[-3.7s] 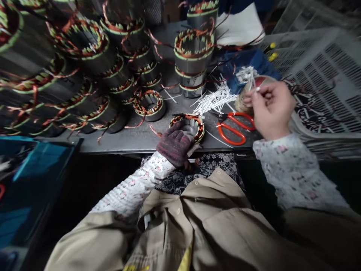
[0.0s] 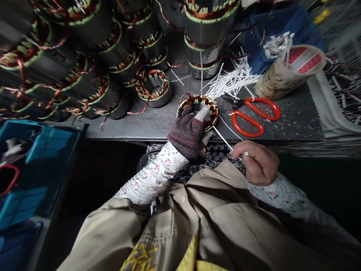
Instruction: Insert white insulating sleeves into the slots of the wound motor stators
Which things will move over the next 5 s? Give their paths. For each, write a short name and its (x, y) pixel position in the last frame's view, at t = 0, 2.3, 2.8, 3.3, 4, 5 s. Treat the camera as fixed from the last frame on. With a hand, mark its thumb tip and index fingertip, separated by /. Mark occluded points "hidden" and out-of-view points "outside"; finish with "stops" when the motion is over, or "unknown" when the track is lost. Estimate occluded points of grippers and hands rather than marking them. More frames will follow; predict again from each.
wound motor stator: (197, 115) (201, 118) (195, 121) (197, 121) (190, 115) (152, 60)
red-handled scissors: (248, 111) (247, 110) (232, 124) (244, 133) (249, 118) (246, 117)
left hand: (211, 132)/(209, 108) (215, 141)/(207, 124) (202, 145)/(197, 129) (202, 145)/(198, 129) (198, 128)/(190, 120) (175, 73)/(179, 24)

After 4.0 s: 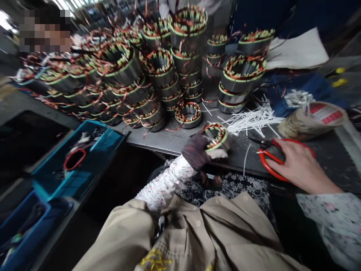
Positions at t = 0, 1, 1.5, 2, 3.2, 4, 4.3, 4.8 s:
wound motor stator: (215, 139) (193, 96) (191, 98) stops
wound motor stator: (244, 74) (244, 74) (229, 109) (217, 140) stops
thin white plastic strip: hidden hidden hidden hidden (257, 150) (232, 152) (232, 151) (243, 148)
left hand: (226, 151)/(218, 143) (211, 107)/(221, 80) unknown
right hand: (266, 155)/(272, 140) (268, 154)/(267, 150) (266, 152)/(268, 149) (268, 153)/(270, 151) (266, 174)/(264, 176) (236, 151)/(234, 155) (232, 150)/(233, 156) (252, 151)/(251, 159)

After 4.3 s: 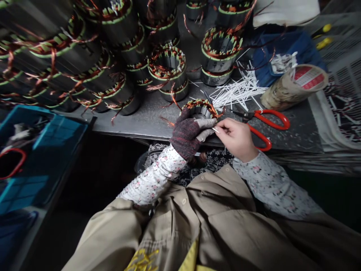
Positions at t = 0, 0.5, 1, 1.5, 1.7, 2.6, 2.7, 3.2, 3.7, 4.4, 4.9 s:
wound motor stator: (199, 117) (199, 117) (212, 121) (214, 120) (215, 121) (214, 119) (214, 118) (211, 119) (211, 119) (210, 119) (221, 123)
thin white plastic strip: (216, 129) (229, 124) (228, 112) (244, 112) (250, 109) hidden hidden hidden hidden hidden hidden
thin white plastic strip: hidden hidden hidden hidden hidden (236, 145) (235, 144) (225, 135) (224, 136) (235, 136) (265, 94)
left hand: (213, 129)/(215, 124) (214, 131)/(213, 113) (227, 137)/(221, 111) (203, 135)/(208, 129) (203, 134)/(210, 132) (218, 136)/(229, 112) (218, 136)/(230, 111) (221, 130)/(224, 128) (222, 133)/(227, 129) (220, 134)/(216, 130) (230, 140)/(235, 132)
right hand: (216, 128)/(217, 134) (240, 128)/(237, 136) (237, 97)/(234, 111) (214, 137)/(214, 137) (255, 113)/(255, 116) (251, 165)/(246, 168) (248, 161)/(243, 164) (231, 137)/(226, 143) (227, 137)/(226, 145) (246, 144)/(237, 154) (245, 102)/(244, 114)

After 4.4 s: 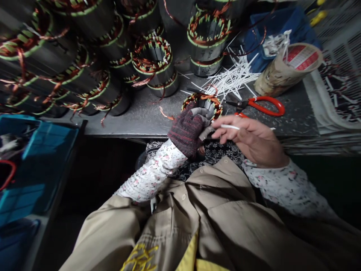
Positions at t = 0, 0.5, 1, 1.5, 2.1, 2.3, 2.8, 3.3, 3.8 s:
wound motor stator: (202, 111) (213, 114) (215, 113) (216, 113) (206, 110) stops
thin white plastic strip: (227, 126) (255, 78) (262, 68) (241, 64) (217, 60) (217, 59) (217, 58) (218, 54) (220, 54)
thin white plastic strip: hidden hidden hidden (289, 44) (235, 130) (239, 124) (224, 122) (221, 123) (236, 120)
left hand: (214, 126)/(209, 123) (223, 131)/(228, 122) (204, 128)/(207, 122) (214, 135)/(212, 127) (219, 128)/(215, 117) (218, 129)/(220, 103) (221, 125)/(218, 99) (220, 123)/(223, 117) (221, 122)/(220, 118)
right hand: (238, 134)/(230, 146) (234, 89)/(235, 102) (223, 133)/(214, 128) (285, 47)/(287, 53) (241, 142)/(237, 143) (246, 152)/(242, 156) (230, 125)/(226, 131) (224, 122)/(225, 132) (239, 120)/(236, 132)

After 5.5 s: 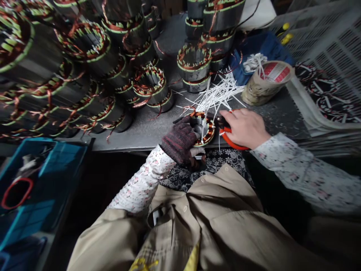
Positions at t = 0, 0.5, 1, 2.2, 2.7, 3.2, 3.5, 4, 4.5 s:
wound motor stator: hidden hidden (199, 128) (139, 71) stops
wound motor stator: (194, 62) (194, 62) (194, 62) (193, 58) (202, 101) (191, 128) stops
red-handled scissors: (228, 129) (240, 139) (240, 130) (247, 121) stops
thin white plastic strip: hidden hidden hidden hidden hidden (269, 63) (283, 83) (219, 145) (210, 132)
right hand: (222, 130)/(221, 117) (236, 140)/(230, 131) (234, 136)/(234, 119) (241, 125)/(241, 119) (254, 112)/(252, 112) (268, 50)/(272, 57) (271, 87)/(269, 89) (237, 167)/(233, 170) (210, 133)/(208, 137)

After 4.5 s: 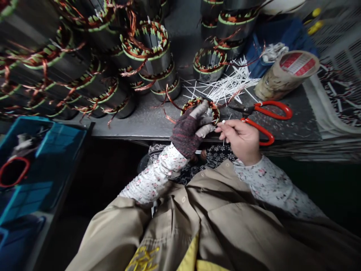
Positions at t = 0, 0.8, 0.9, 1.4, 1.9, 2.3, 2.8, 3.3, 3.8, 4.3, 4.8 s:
wound motor stator: (201, 116) (198, 116) (198, 116) (197, 116) (212, 116) (213, 116) (219, 113) (207, 115) (209, 115) (206, 116) (205, 115)
thin white plastic strip: (220, 124) (216, 126) (217, 125) (225, 126) (234, 96) (259, 97) (260, 99) hidden hidden hidden hidden
thin white plastic strip: hidden hidden hidden hidden hidden hidden (280, 54) (233, 132) (224, 129) (220, 128) (232, 130)
left hand: (212, 123)/(211, 105) (214, 126)/(218, 119) (214, 126)/(218, 120) (214, 128)/(212, 108) (228, 133)/(221, 107) (203, 130)/(210, 121) (214, 137)/(216, 129) (217, 132)/(215, 119) (217, 123)/(219, 107) (218, 126)/(222, 121) (217, 130)/(212, 127)
right hand: (220, 125)/(216, 129) (219, 126)/(219, 135) (217, 125)/(218, 133) (232, 131)/(229, 142) (236, 92)/(231, 104) (217, 130)/(216, 129) (276, 54)/(286, 57) (247, 150)/(239, 152) (222, 125)/(221, 132) (219, 125)/(224, 133) (243, 133)/(239, 146)

